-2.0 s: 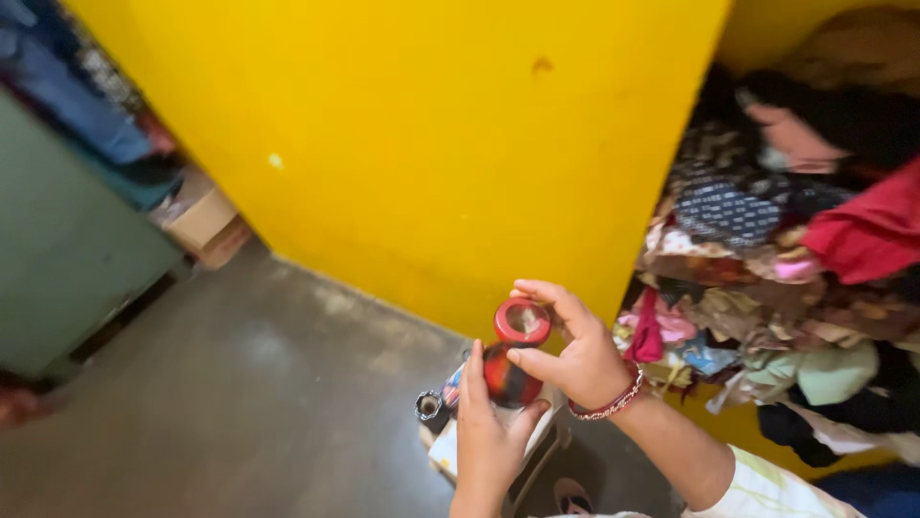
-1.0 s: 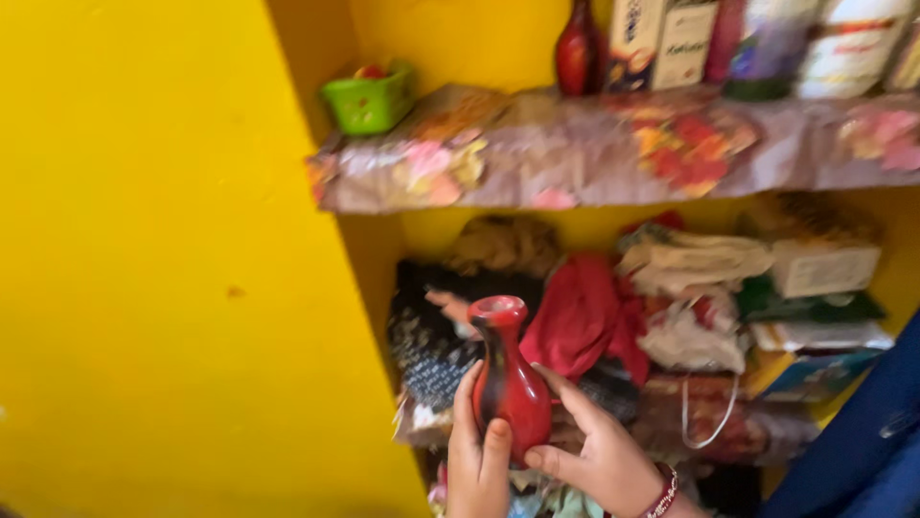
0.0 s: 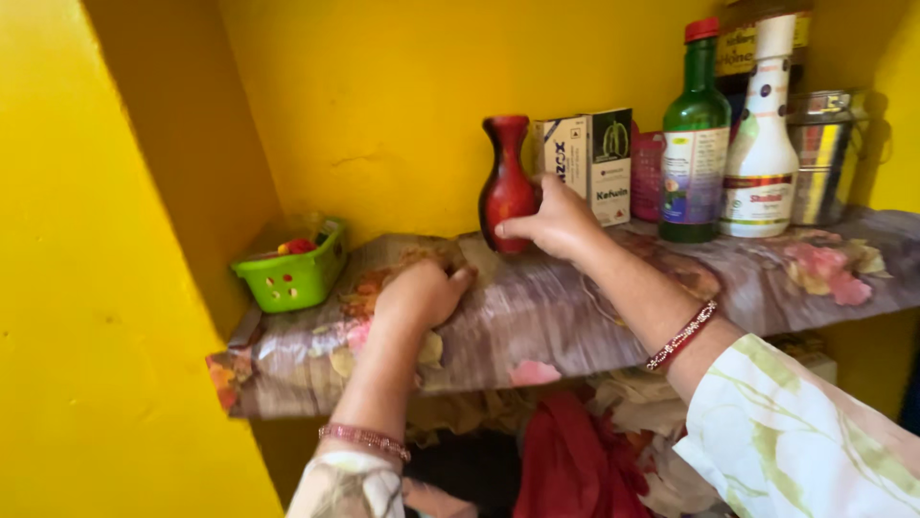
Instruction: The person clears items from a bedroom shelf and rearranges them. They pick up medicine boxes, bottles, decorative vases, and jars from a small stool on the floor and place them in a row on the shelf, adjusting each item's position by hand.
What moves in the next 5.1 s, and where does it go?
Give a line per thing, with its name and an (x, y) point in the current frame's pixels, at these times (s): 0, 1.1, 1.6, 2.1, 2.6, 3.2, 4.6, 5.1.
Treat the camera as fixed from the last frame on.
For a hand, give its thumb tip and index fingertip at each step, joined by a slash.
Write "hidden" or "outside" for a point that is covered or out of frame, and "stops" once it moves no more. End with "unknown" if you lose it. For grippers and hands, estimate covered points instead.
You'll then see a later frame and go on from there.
red and black vase: (507, 190) (472, 189) (464, 196) (468, 193) (463, 198) stops
left hand: (479, 265)/(453, 254) (480, 214)/(456, 196) (472, 234)/(442, 196) (467, 221)/(452, 204) (476, 240)/(462, 239) (476, 288)/(445, 294) outside unknown
right hand: (495, 232)/(526, 184) (478, 239)/(506, 205) (477, 253)/(489, 239) (474, 256)/(483, 255) (471, 259)/(480, 258) (569, 359)/(577, 292) outside outside

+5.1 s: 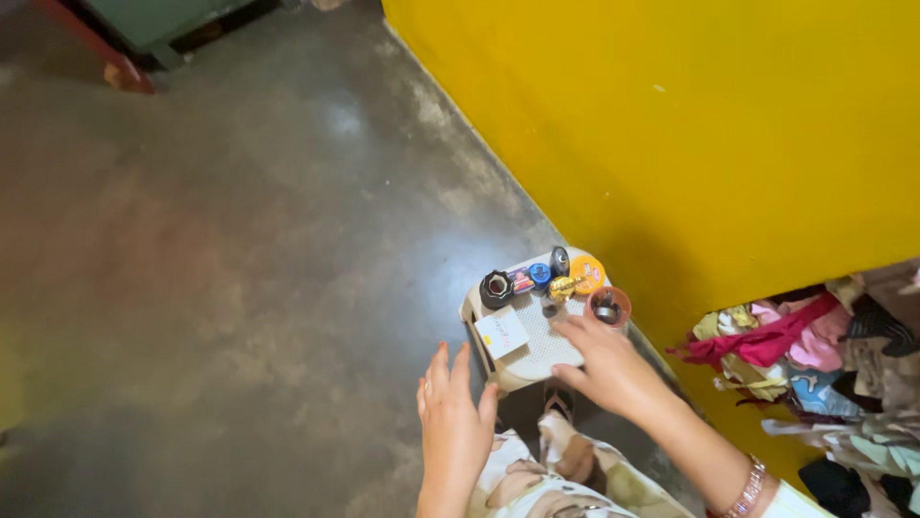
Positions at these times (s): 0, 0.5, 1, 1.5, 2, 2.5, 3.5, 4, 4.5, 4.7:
black vase with scalloped rim: (496, 289) (489, 292) (483, 284) (527, 289) (791, 266) outside hidden hidden hidden hidden
left hand: (493, 388)/(461, 346) (509, 399)/(474, 358) (489, 409)/(452, 367) (533, 321)/(482, 261) (774, 324)/(748, 237) outside unknown
right hand: (560, 370)/(562, 323) (493, 319)/(487, 272) (491, 301)/(484, 270) (515, 303)/(535, 220) (760, 357)/(831, 239) outside unknown

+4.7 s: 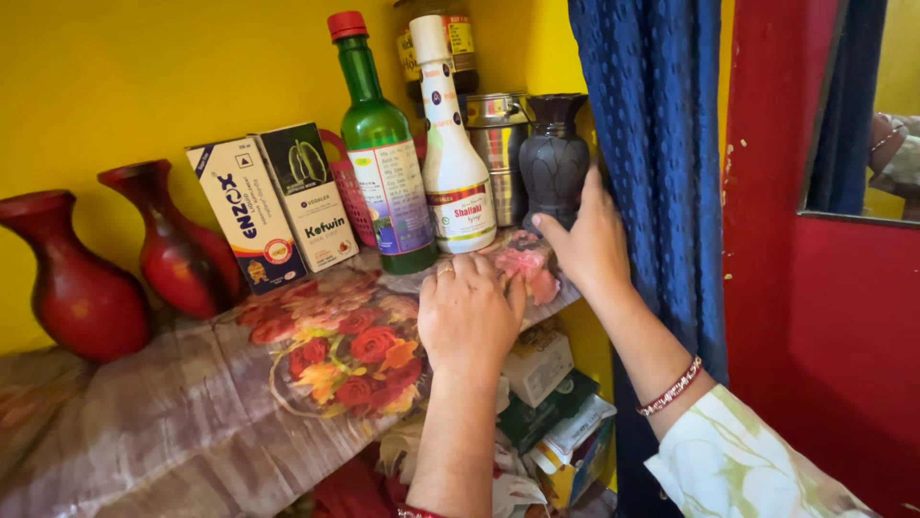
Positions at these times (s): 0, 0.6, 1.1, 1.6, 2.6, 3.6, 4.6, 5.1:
left hand: (518, 275)/(478, 269) (534, 347)/(505, 293) outside outside unknown
right hand: (537, 220)/(600, 161) (559, 369)/(577, 304) outside outside unknown

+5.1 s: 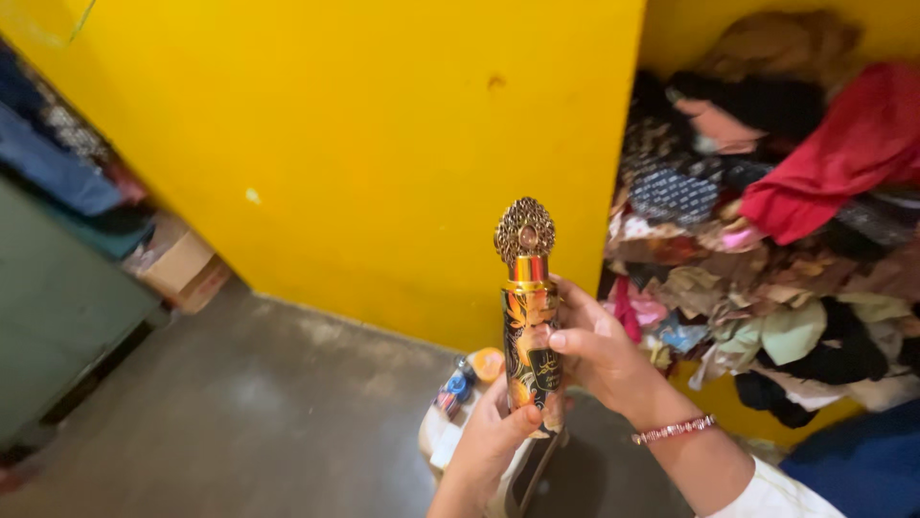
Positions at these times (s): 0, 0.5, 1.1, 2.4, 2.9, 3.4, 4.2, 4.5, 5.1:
gold perfume bottle with ornate cap: (530, 324) (814, 209) outside outside outside outside outside outside outside
left hand: (533, 409)/(549, 369) (810, 302)/(775, 244) outside outside outside outside outside outside outside
right hand: (555, 337)/(535, 280) (816, 270)/(804, 219) outside outside outside outside outside outside outside

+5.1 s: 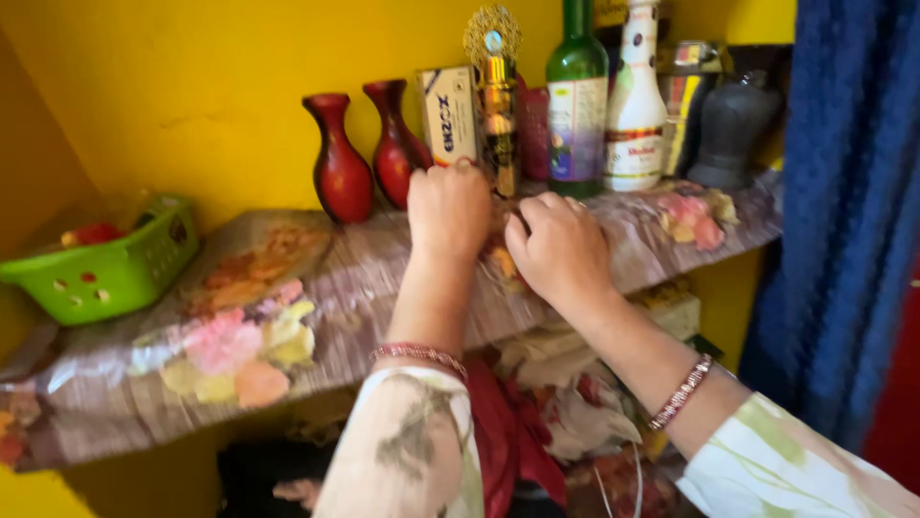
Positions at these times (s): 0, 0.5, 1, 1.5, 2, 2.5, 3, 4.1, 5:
left hand: (483, 152)/(481, 161) (505, 515)/(452, 446) outside outside unknown
right hand: (509, 222)/(525, 220) (618, 471)/(641, 390) outside outside outside outside outside outside outside

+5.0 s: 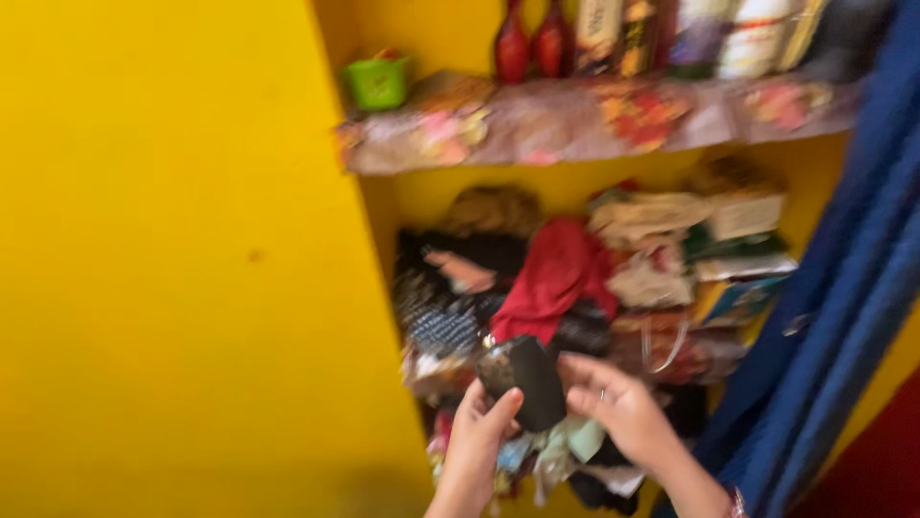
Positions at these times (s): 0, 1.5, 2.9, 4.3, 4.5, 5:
flat black perfume bottle: (522, 381) (584, 27) (589, 45) hidden hidden hidden
left hand: (519, 396)/(515, 373) (609, 22)/outside (592, 53)/(570, 40) (529, 422)/(485, 370) (515, 480)/(467, 428) outside
right hand: (575, 394)/(562, 362) (622, 89)/(635, 86) (582, 103)/(593, 87) (636, 320)/(640, 293) (597, 387)/(595, 354) outside/(441, 492)

